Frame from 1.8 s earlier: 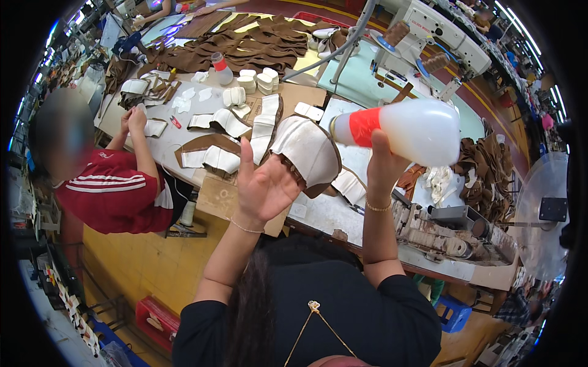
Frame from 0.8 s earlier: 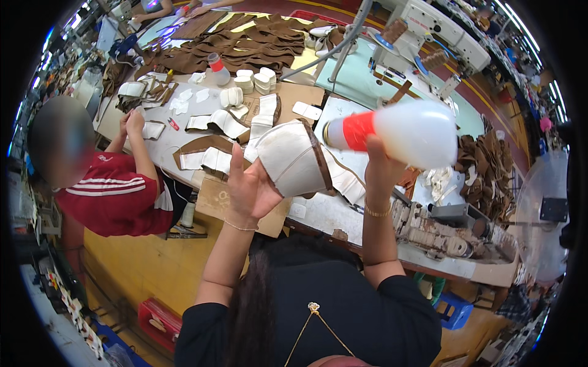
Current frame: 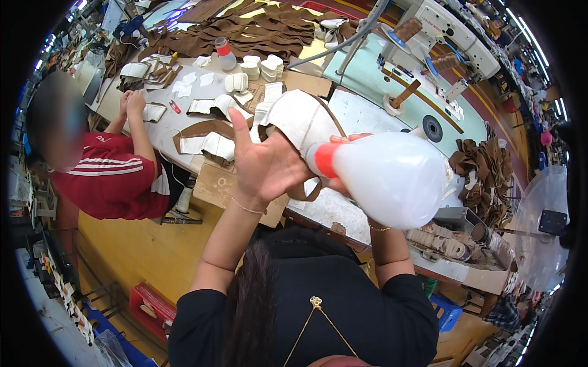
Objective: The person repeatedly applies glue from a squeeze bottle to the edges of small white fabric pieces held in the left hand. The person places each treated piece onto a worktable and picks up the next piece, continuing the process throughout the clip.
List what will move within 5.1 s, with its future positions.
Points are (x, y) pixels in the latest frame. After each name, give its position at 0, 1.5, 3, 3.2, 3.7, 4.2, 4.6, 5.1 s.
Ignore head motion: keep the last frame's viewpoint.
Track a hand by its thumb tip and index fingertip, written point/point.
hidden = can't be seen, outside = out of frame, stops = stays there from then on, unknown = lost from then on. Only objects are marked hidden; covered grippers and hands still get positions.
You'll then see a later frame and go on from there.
translucent glue bottle with red tape: (379, 174) (404, 145) (413, 144) (393, 146) (365, 162) (380, 124) (412, 150) (367, 166)
brown shoe upper with white lining: (303, 124) (309, 155) (313, 153) (311, 150) (309, 136) (312, 142) (312, 136) (318, 149)
left hand: (227, 111)/(318, 106) (247, 129)/(294, 122) (243, 125)/(305, 126) (244, 124)/(308, 125) (247, 120)/(319, 121) (244, 123)/(323, 128) (235, 121)/(316, 122) (255, 144)/(317, 148)
right hand: (325, 181)/(340, 144) (352, 153)/(366, 127) (370, 145)/(395, 119) (349, 149)/(371, 125) (324, 162)/(333, 140) (325, 149)/(340, 125) (364, 155)/(382, 124) (323, 171)/(336, 137)

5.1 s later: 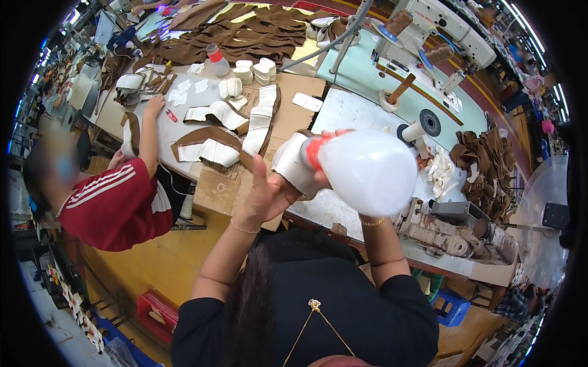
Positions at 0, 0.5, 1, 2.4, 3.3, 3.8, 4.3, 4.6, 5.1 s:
translucent glue bottle with red tape: (362, 169) (409, 140) (423, 152) (347, 171) (365, 184) (424, 173) (426, 124) (397, 141) (382, 182)
brown shoe upper with white lining: (294, 163) (291, 111) (295, 106) (296, 110) stops
brown shoe upper with white lining: (347, 180) (347, 180) (347, 180) (319, 171) (341, 195) (382, 224) (345, 189) (361, 161) (353, 133)
left hand: (248, 152)/(312, 151) (266, 55)/(310, 80) (278, 113)/(280, 118) (293, 150)/(304, 158) (274, 120)/(290, 114) (307, 144)/(321, 131) (295, 144)/(320, 138) (282, 130)/(335, 137) (258, 119)/(325, 119)
right hand: (318, 175)/(330, 140) (389, 139)/(401, 131) (407, 153)/(418, 144) (355, 166)/(334, 171) (371, 208)/(346, 171) (381, 187)/(403, 125) (385, 125)/(402, 112) (343, 149)/(364, 122) (332, 180)/(347, 140)

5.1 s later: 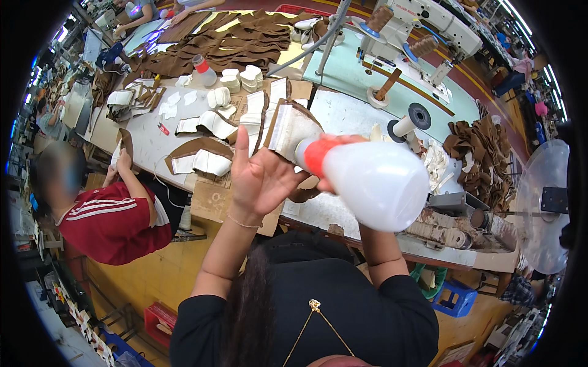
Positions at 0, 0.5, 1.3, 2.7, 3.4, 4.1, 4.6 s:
translucent glue bottle with red tape: (366, 179) (402, 168) (416, 145) (406, 141) (393, 121) (389, 125) (338, 150)
brown shoe upper with white lining: (294, 136) (287, 162) (303, 156) (299, 146) (294, 167) (289, 161) (283, 147)
left hand: (238, 129)/(304, 121) (243, 133)/(291, 126) (253, 127)/(308, 128) (232, 130)/(299, 125) (234, 147)/(293, 141) (231, 134)/(290, 130) (228, 137)/(305, 136)
right hand: (315, 182)/(327, 140) (355, 191)/(381, 131) (392, 158)/(410, 119) (354, 155)/(378, 123) (351, 133)/(365, 116) (347, 132)/(368, 113) (293, 173)/(305, 138)

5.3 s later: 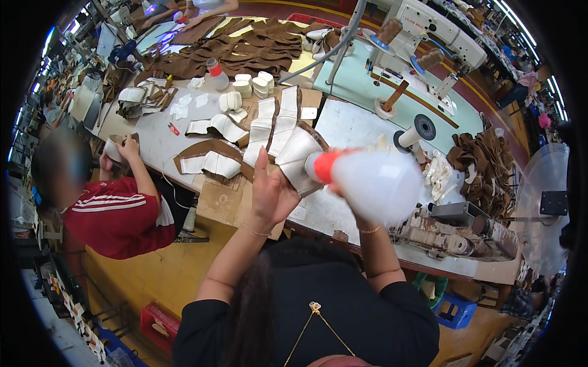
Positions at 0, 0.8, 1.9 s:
translucent glue bottle with red tape: (369, 181) (412, 150) (366, 157)
brown shoe upper with white lining: (299, 160) (307, 175) (305, 153)
left hand: (260, 149)/(313, 147) (263, 149)/(308, 149) (265, 141)/(330, 147)
right hand: (322, 186)/(338, 154) (375, 154)/(386, 137) (327, 185)/(338, 154)

